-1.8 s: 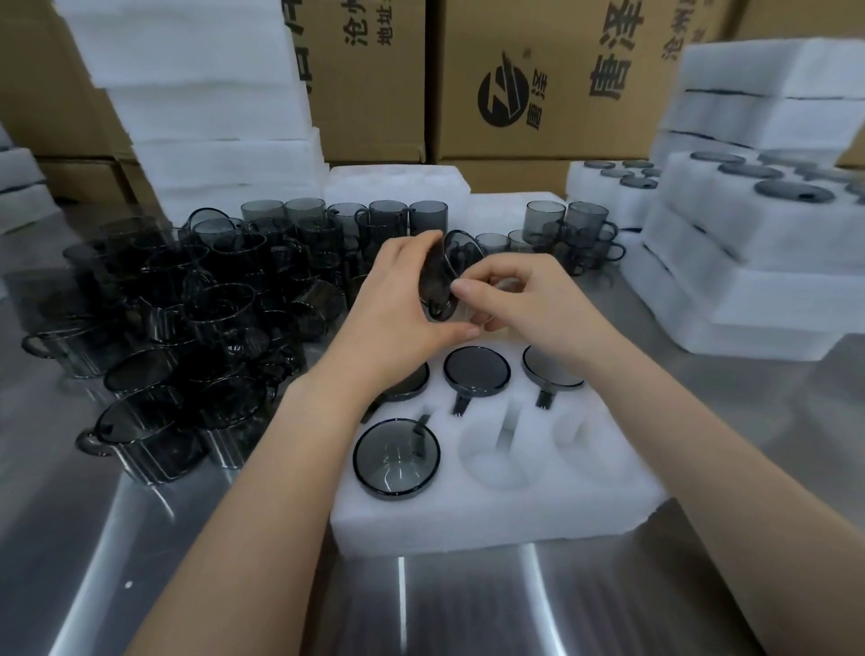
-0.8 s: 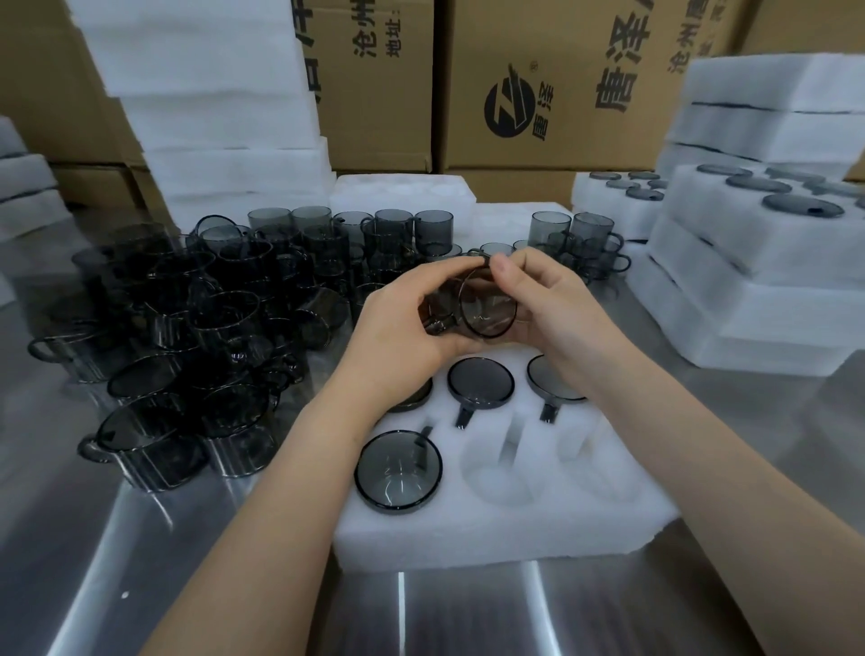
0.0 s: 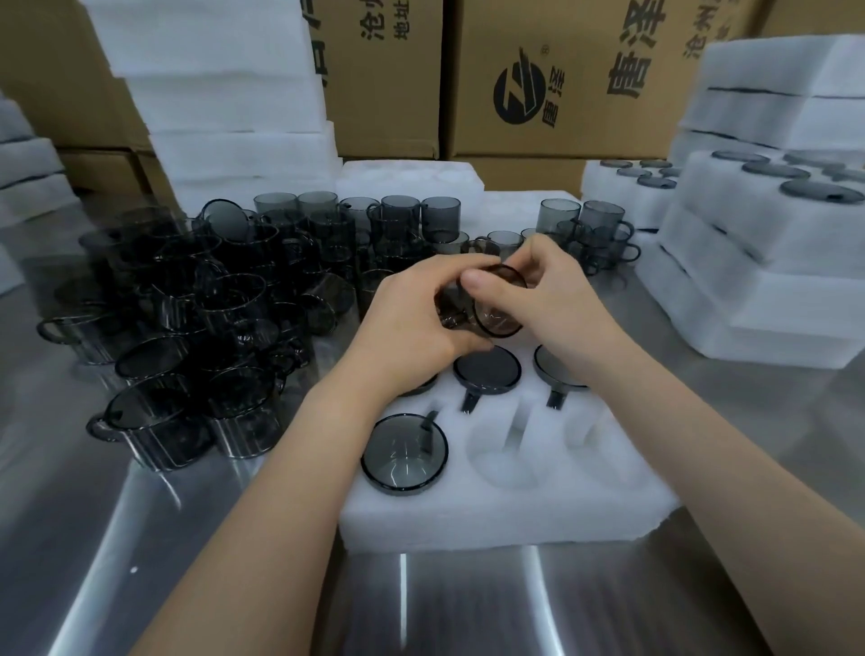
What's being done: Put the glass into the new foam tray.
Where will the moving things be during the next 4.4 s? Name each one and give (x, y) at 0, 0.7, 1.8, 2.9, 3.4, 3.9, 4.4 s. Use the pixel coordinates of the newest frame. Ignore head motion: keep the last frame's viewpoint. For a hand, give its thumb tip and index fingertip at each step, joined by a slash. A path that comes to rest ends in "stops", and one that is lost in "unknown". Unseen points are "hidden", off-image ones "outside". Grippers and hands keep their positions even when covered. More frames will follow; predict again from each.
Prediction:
smoky gray glass cup with handle: (484, 299) (471, 254) (477, 291) (457, 262) (446, 263) (463, 275) (473, 265)
left hand: (488, 346)/(496, 256) (495, 288)/(449, 234) (496, 327)/(483, 253) (481, 301)/(458, 223) (455, 255)/(444, 238) (483, 297)/(465, 217) (469, 266)/(470, 228)
right hand: (457, 279)/(505, 278) (511, 239)/(463, 237) (483, 279)/(493, 265) (496, 254)/(494, 294) (494, 277)/(474, 267) (501, 241)/(514, 315) (496, 251)/(471, 231)

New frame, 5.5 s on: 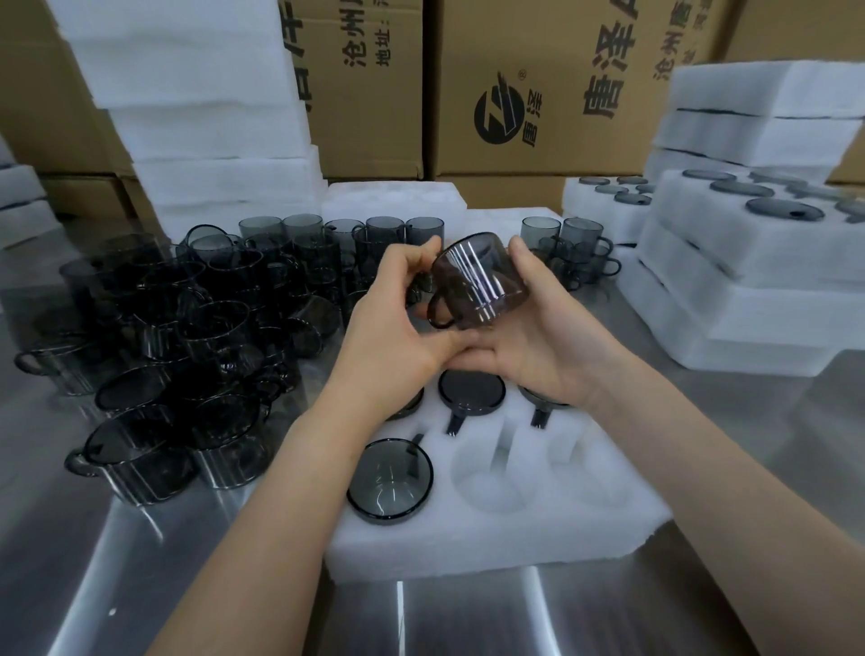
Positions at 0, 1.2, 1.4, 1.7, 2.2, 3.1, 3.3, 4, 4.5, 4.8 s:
smoky gray glass cup with handle: (478, 280) (451, 287) (456, 290) (459, 292) (463, 308) (477, 295) (461, 318) (495, 454) (491, 473) (494, 471)
left hand: (480, 333)/(448, 264) (487, 333)/(447, 261) (484, 322)/(463, 229) (466, 299)/(455, 222) (453, 286)/(456, 243) (459, 306)/(452, 239) (441, 276)/(438, 266) (391, 273)/(418, 294) (394, 301)/(418, 302) (397, 311)/(421, 319)
right hand: (499, 243)/(432, 271) (482, 265)/(444, 270) (477, 272)/(447, 272) (480, 276)/(439, 270) (481, 293)/(436, 265) (503, 271)/(445, 257) (480, 295)/(439, 270) (436, 476)/(478, 418) (427, 482)/(484, 465) (433, 320)/(468, 369)

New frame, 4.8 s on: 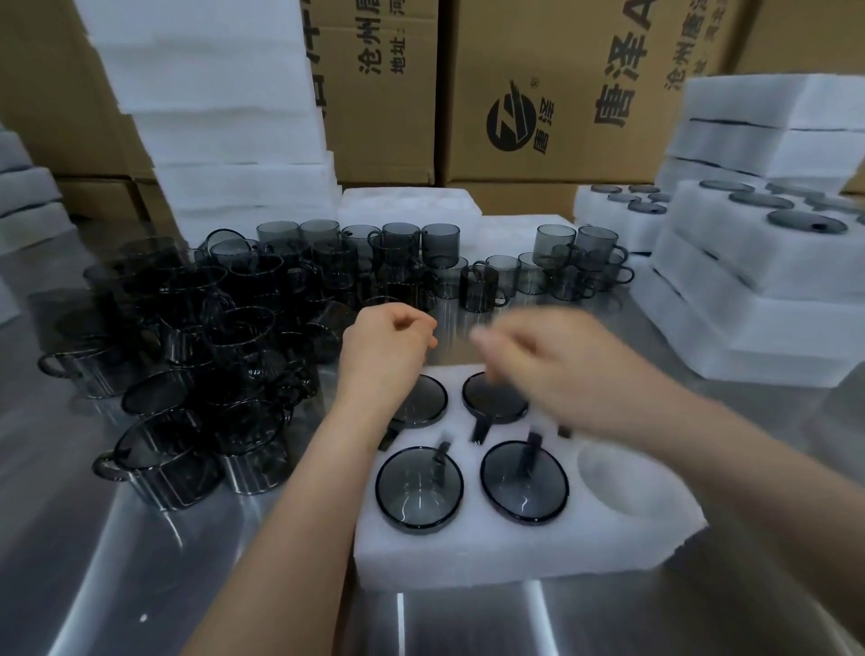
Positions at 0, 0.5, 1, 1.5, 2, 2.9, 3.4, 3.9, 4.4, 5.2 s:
smoky gray glass cup with handle: (478, 288) (482, 290) (457, 302) (478, 314) (490, 317) (491, 332) (481, 293) (495, 335) (486, 320) (468, 295)
left hand: (419, 319)/(444, 326) (419, 327)/(444, 331) (490, 342)/(451, 263) (490, 351)/(485, 272) (500, 360)/(501, 270) (519, 372)/(504, 290) (488, 341)/(458, 272) (506, 381)/(503, 293) (506, 362)/(496, 297) (485, 332)/(453, 236)
right hand: (464, 329)/(496, 379) (491, 292)/(493, 292) (467, 290)/(464, 297) (462, 328)/(482, 289) (505, 275)/(517, 302) (493, 280)/(513, 306) (520, 280)/(483, 257) (496, 289)/(516, 304) (504, 314)/(495, 290) (500, 282)/(506, 336)

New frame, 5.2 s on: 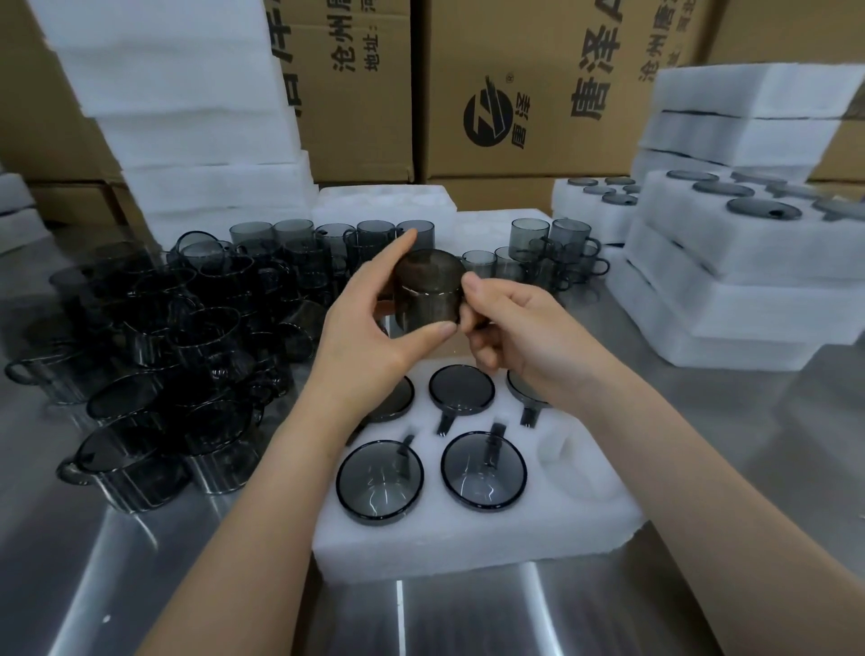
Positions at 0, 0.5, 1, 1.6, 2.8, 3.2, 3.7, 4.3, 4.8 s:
smoky gray glass cup with handle: (428, 289) (424, 289) (435, 291) (464, 298) (462, 297) (457, 305) (463, 314) (438, 315) (443, 314)
left hand: (448, 325)/(414, 232) (433, 291)/(419, 266) (449, 317)/(434, 245) (480, 347)/(465, 254) (471, 348)/(457, 263) (492, 355)/(461, 240) (478, 366)/(470, 252) (475, 359)/(448, 271) (462, 329)/(461, 259)
right hand: (460, 275)/(466, 328) (461, 297)/(448, 287) (487, 249)/(466, 288) (467, 268)/(454, 264) (489, 254)/(443, 274) (469, 264)/(435, 280) (476, 272)/(465, 278) (452, 291)/(440, 285) (465, 281)/(442, 288)

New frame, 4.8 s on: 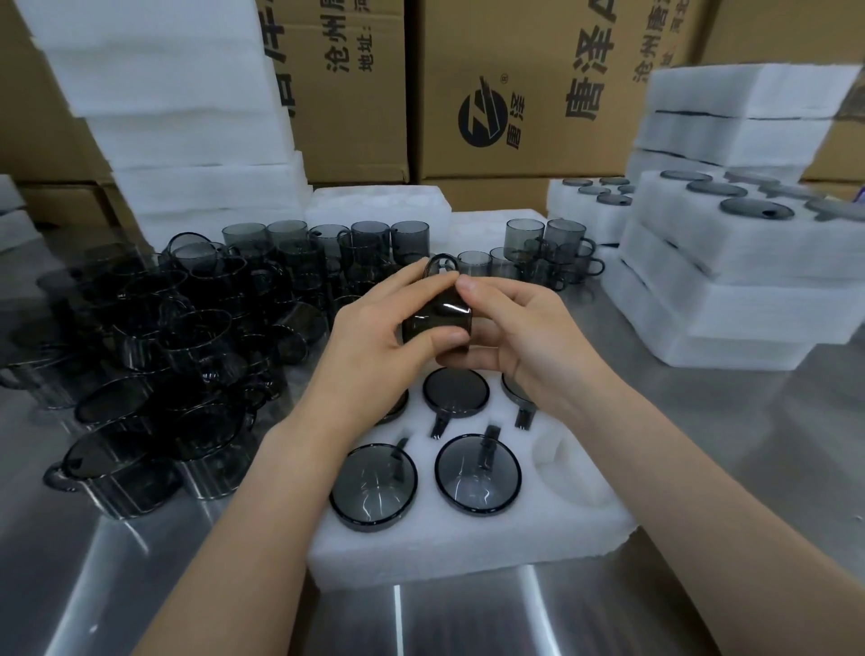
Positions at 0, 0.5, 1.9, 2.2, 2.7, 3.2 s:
smoky gray glass cup with handle: (437, 315) (442, 315) (434, 290) (441, 304) (583, 417) (584, 457)
left hand: (456, 330)/(454, 260) (435, 295)/(424, 255) (409, 280)/(422, 268) (399, 274)/(423, 282) (407, 294)/(432, 292) (408, 305)/(434, 299)
right hand: (458, 282)/(436, 289) (458, 285)/(450, 288) (436, 321)/(435, 264) (422, 325)/(443, 275) (567, 399)/(571, 359) (531, 467)/(570, 435)

